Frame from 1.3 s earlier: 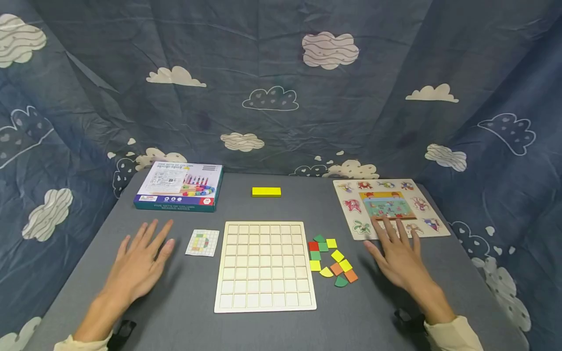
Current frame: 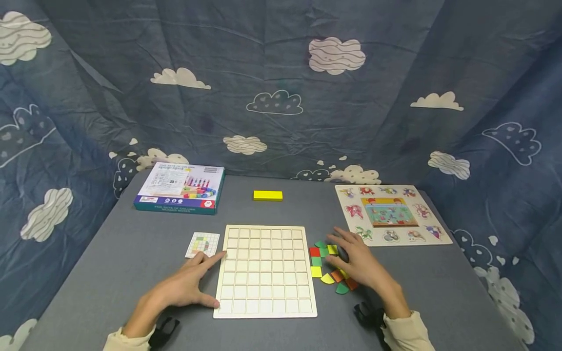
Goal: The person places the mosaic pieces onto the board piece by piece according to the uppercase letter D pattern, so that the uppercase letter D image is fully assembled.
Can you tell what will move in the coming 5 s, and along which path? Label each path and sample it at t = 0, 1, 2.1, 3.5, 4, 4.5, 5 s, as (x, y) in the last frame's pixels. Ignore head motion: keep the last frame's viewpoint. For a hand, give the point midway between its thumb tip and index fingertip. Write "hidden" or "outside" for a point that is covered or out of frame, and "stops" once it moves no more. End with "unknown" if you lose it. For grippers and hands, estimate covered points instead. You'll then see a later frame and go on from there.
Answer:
green square tile: (324, 253) (324, 253) (326, 251) (282, 237) (264, 237) (252, 240) (246, 244)
right hand: (334, 246) (331, 253) (331, 251) (289, 238) (270, 238) (258, 241) (256, 243)

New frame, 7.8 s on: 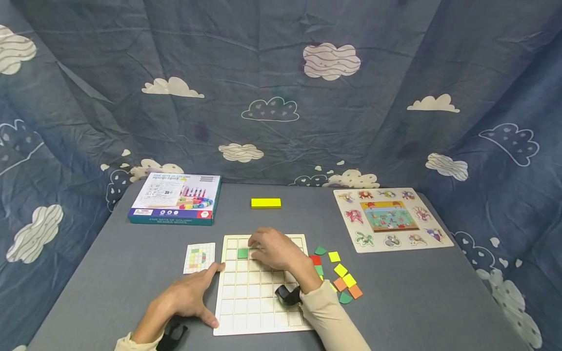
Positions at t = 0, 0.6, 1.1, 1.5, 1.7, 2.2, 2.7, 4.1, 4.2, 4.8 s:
green square tile: (320, 270) (318, 270) (317, 270) (315, 270) (317, 270) (318, 270) (321, 269) (318, 266) (317, 265) (293, 256)
right hand: (259, 249) (279, 256) (302, 265) (318, 268) (320, 269) (322, 269) (327, 269) (324, 265) (322, 264) (299, 255)

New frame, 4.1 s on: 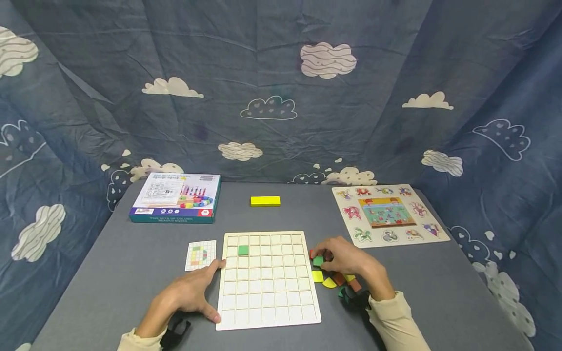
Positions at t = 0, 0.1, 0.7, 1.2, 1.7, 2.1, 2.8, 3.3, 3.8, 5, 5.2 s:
green square tile: (318, 261) (316, 260) (292, 252) (266, 250) (253, 251) stops
right hand: (324, 261) (321, 260) (299, 251) (273, 248) (262, 250) (262, 249) (261, 249) (257, 249) (261, 249) (311, 252) (324, 251)

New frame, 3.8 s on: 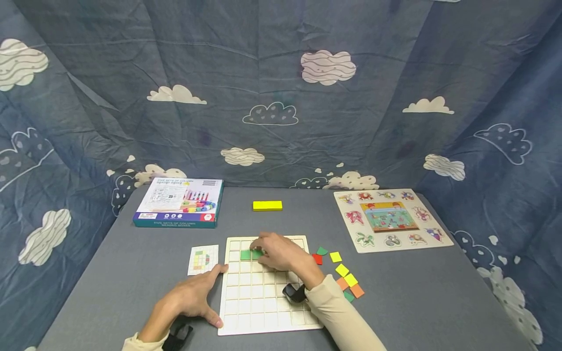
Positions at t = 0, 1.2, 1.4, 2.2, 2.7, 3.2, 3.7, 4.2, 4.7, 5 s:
yellow square tile: (335, 256) hidden hidden (335, 256) (335, 256) (335, 255) (334, 254) (329, 250) (318, 250) (305, 255)
right hand: (263, 253) (313, 256) (326, 255) (340, 255) (341, 254) (341, 255) (339, 254) (334, 250) (322, 252) (310, 256)

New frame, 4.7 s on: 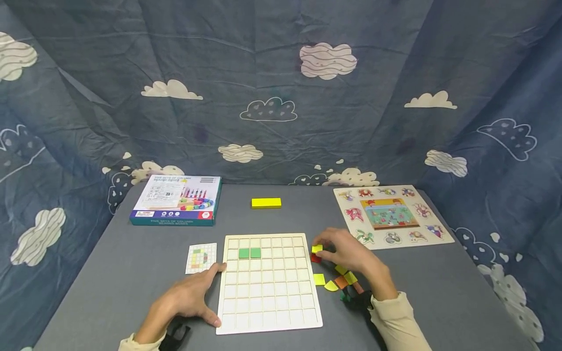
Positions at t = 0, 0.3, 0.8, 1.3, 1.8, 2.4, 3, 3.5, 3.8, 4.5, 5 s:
yellow square tile: (317, 249) (304, 253) (289, 251) (274, 251) (269, 252) stops
right hand: (321, 251) (309, 254) (294, 252) (280, 252) (275, 253) (275, 253) (280, 252) (288, 253) (296, 253) (322, 256) (333, 258)

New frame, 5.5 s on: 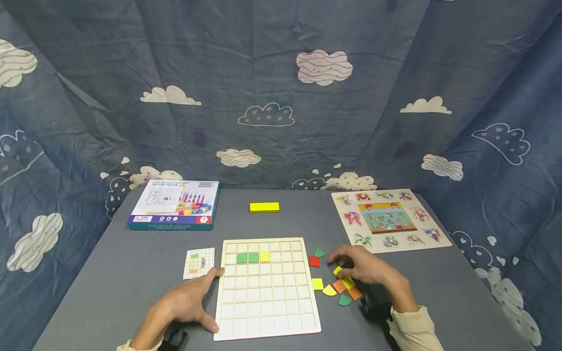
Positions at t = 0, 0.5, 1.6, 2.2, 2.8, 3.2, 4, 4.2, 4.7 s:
yellow square tile: (338, 271) (339, 271) (339, 270) (342, 270) (327, 257) (305, 254) (266, 258) (259, 258) (245, 264)
right hand: (340, 267) (340, 269) (344, 272) (347, 271) (334, 252) (312, 249) (274, 252) (268, 253) (256, 258)

